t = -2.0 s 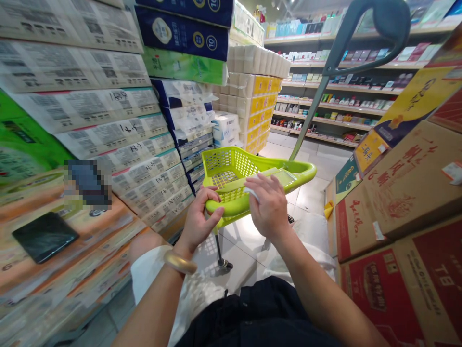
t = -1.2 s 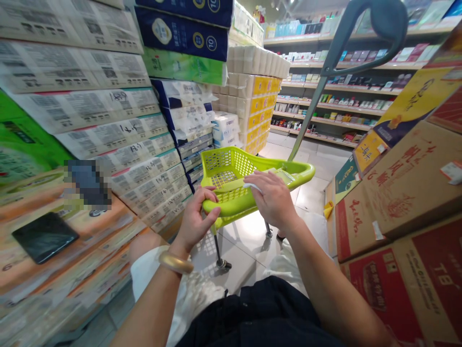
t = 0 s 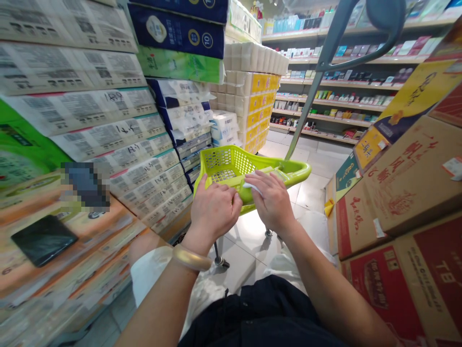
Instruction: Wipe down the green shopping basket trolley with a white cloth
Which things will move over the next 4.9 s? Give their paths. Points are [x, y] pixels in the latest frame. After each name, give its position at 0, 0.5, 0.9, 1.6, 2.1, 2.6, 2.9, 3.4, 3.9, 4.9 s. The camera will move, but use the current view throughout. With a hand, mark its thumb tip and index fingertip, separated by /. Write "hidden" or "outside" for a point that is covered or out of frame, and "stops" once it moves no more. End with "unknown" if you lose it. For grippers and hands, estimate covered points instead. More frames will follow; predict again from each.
white cloth: [250, 186] [251, 188] [277, 177] [278, 176] [254, 184] [240, 190] [276, 177] [249, 189] [269, 182] [246, 191]
left hand: [239, 195]/[238, 200] [240, 196]/[237, 200] [237, 195]/[235, 202] [237, 194]/[231, 202] [237, 195]/[230, 201] [236, 195]/[230, 200] [234, 195]/[228, 202] stops
right hand: [253, 189]/[242, 182] [253, 189]/[243, 182] [275, 178]/[265, 174] [276, 177]/[267, 173] [257, 185]/[247, 180] [242, 190]/[233, 184] [274, 178]/[265, 174] [251, 190]/[241, 184] [268, 184]/[259, 176] [248, 192]/[238, 186]

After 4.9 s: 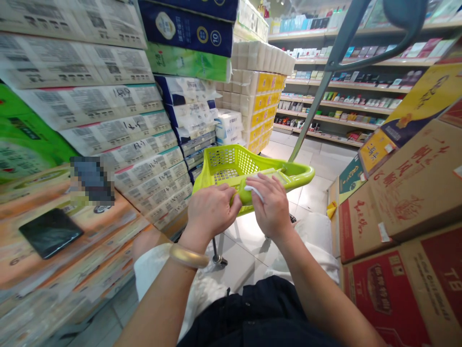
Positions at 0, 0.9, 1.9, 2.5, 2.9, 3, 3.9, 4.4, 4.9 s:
white cloth: [252, 190] [289, 179] [281, 193] [257, 200] [283, 194] [278, 196] [263, 204] [259, 205] [274, 198]
left hand: [238, 195]/[231, 201] [235, 200]/[230, 205] [229, 176]/[235, 169] [244, 183]/[248, 174] [244, 183]/[250, 176] [245, 183]/[251, 176] [239, 185]/[246, 179] stops
right hand: [254, 192]/[244, 185] [288, 181]/[279, 177] [280, 194]/[270, 191] [258, 198]/[250, 192] [280, 194]/[270, 190] [277, 195]/[266, 191] [264, 203]/[252, 199] [260, 204]/[248, 200] [272, 198]/[261, 196]

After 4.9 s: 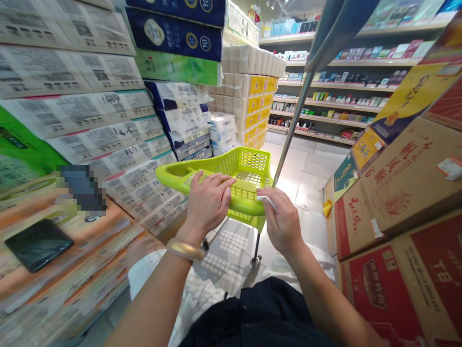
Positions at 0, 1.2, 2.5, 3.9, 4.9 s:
white cloth: [266, 200] [255, 187] [252, 197] [277, 195] [244, 136]
left hand: [230, 188]/[238, 183] [226, 174]/[235, 176] [226, 177]/[236, 177] [231, 187]/[233, 200] [228, 188]/[225, 205]
right hand: [264, 201]/[253, 198] [254, 185]/[246, 188] [252, 196]/[243, 195] [281, 185]/[272, 184] [251, 121]/[258, 101]

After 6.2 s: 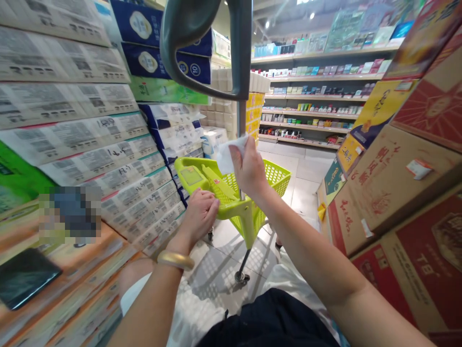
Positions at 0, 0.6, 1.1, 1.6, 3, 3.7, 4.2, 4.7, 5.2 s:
green shopping basket trolley: [233, 192] [234, 190] [232, 179] [231, 182] [234, 188] [234, 181] [234, 186] [233, 186] [233, 178]
white cloth: [229, 155] [229, 138] [232, 190] [232, 135] [232, 169] [234, 195] [242, 111] outside [232, 190]
right hand: [231, 146]/[234, 140] [241, 123]/[232, 122] [242, 176]/[236, 181] [244, 113]/[227, 121] [242, 149]/[231, 161] [240, 187]/[236, 188] [253, 78]/[234, 102] outside/[228, 0] [242, 176]/[233, 179]

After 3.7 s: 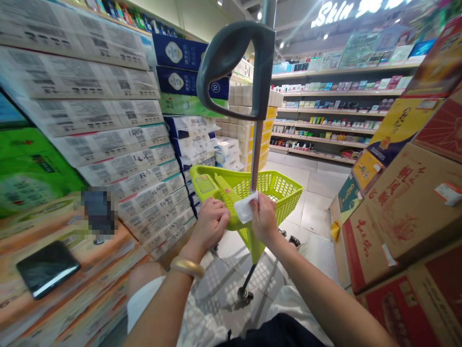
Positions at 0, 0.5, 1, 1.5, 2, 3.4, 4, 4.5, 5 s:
white cloth: [245, 207] [259, 129] [259, 35] [244, 202] [244, 161] [249, 218] [224, 212] [233, 211] [233, 213]
left hand: [229, 210]/[228, 226] [228, 210]/[228, 226] [226, 211]/[226, 226] [228, 210]/[225, 226] [228, 210]/[226, 226] [216, 212]/[221, 197] [229, 220]/[224, 212] [226, 215]/[223, 221] [225, 220]/[226, 223]
right hand: [253, 199]/[248, 200] [272, 101]/[252, 120] outside/[255, 39] [255, 190]/[245, 191] [258, 143]/[245, 153] [247, 205]/[246, 215] [231, 207]/[224, 198] [222, 226]/[238, 192] [220, 227]/[215, 227]

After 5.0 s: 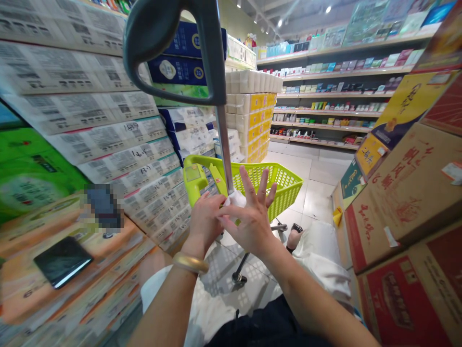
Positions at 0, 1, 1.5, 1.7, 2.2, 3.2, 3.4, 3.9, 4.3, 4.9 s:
white cloth: [235, 202] [246, 205] [232, 204] [246, 203] [241, 205] [232, 202] [234, 205] [233, 201] [248, 204] [247, 205]
left hand: [227, 210]/[228, 213] [227, 203]/[226, 205] [223, 203]/[225, 204] [222, 202]/[225, 205] [221, 204]/[224, 205] [218, 206]/[223, 205] [217, 206]/[222, 206] [218, 206]/[223, 205] [220, 206]/[225, 207] [222, 208]/[227, 207]
right hand: [222, 216]/[216, 216] [250, 200]/[243, 197] [236, 201]/[230, 199] [250, 197]/[244, 198] [245, 199]/[241, 198] [235, 199]/[230, 200] [238, 199]/[232, 200] [237, 200]/[232, 201] [250, 197]/[247, 198] [249, 198]/[244, 196]

